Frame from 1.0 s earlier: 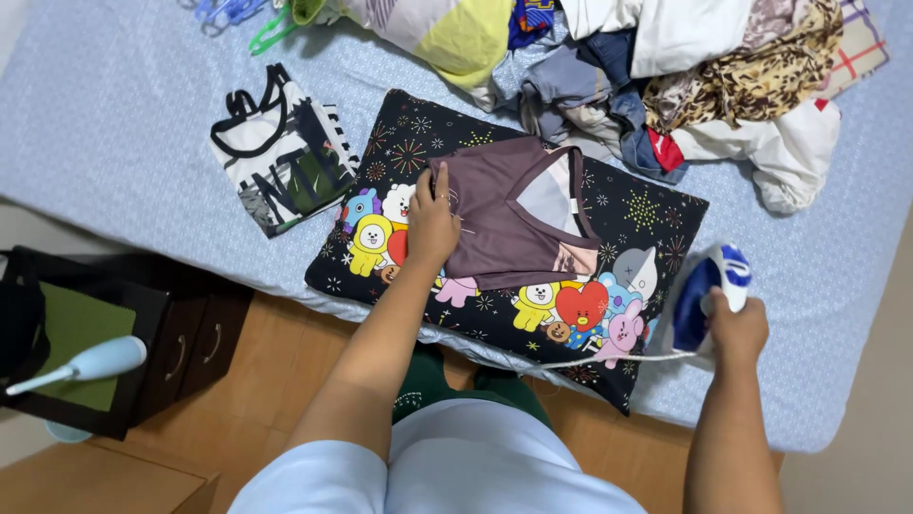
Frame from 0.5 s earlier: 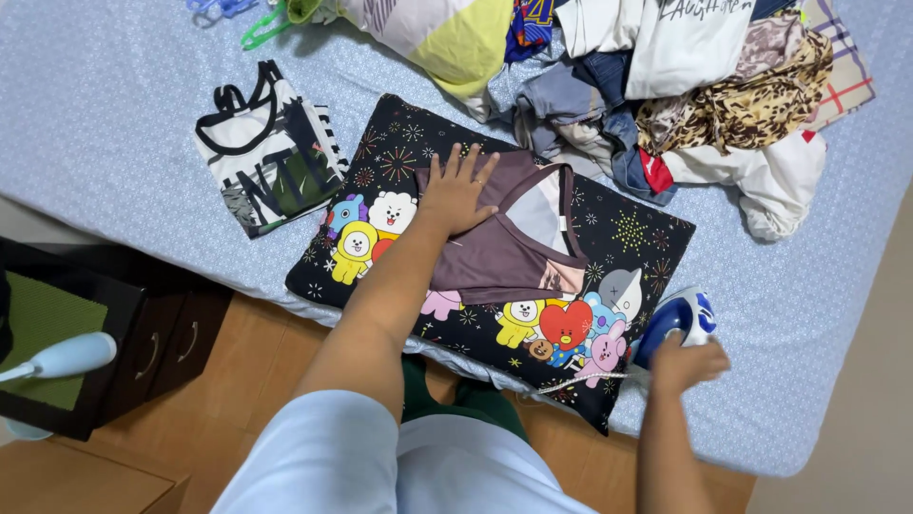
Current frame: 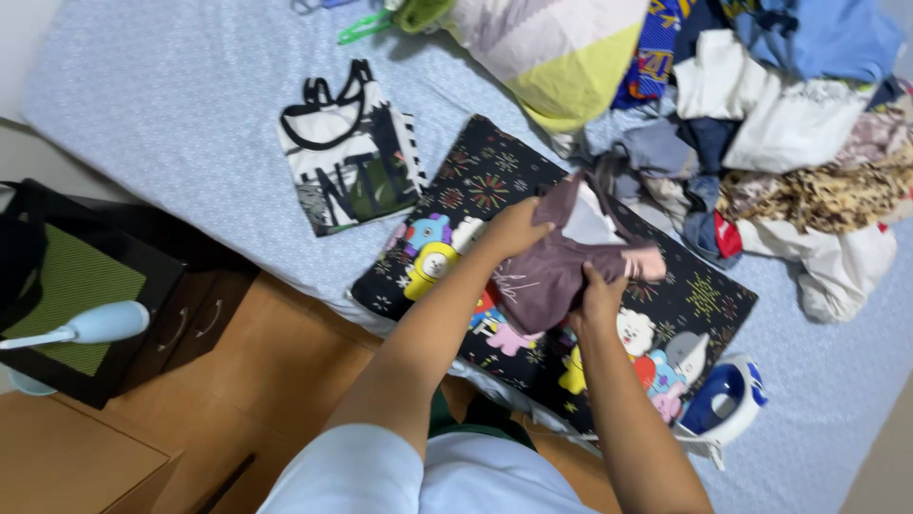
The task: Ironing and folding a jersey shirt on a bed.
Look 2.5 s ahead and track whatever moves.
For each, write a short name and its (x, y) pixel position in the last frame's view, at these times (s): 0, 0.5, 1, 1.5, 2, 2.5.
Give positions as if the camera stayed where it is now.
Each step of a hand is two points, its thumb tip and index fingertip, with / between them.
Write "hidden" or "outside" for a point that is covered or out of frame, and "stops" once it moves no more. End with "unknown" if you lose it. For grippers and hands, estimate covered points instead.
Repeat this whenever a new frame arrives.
mauve V-neck jersey shirt: (568, 257) (352, 181) (381, 182) (381, 182) hidden hidden
left hand: (550, 231)/(541, 208) (329, 206)/(302, 187) (464, 267)/(448, 226) (681, 492)/(736, 471) outside outside
right hand: (587, 264)/(609, 253) (401, 161)/(413, 136) (521, 314)/(535, 286) (693, 486)/(743, 482) outside outside

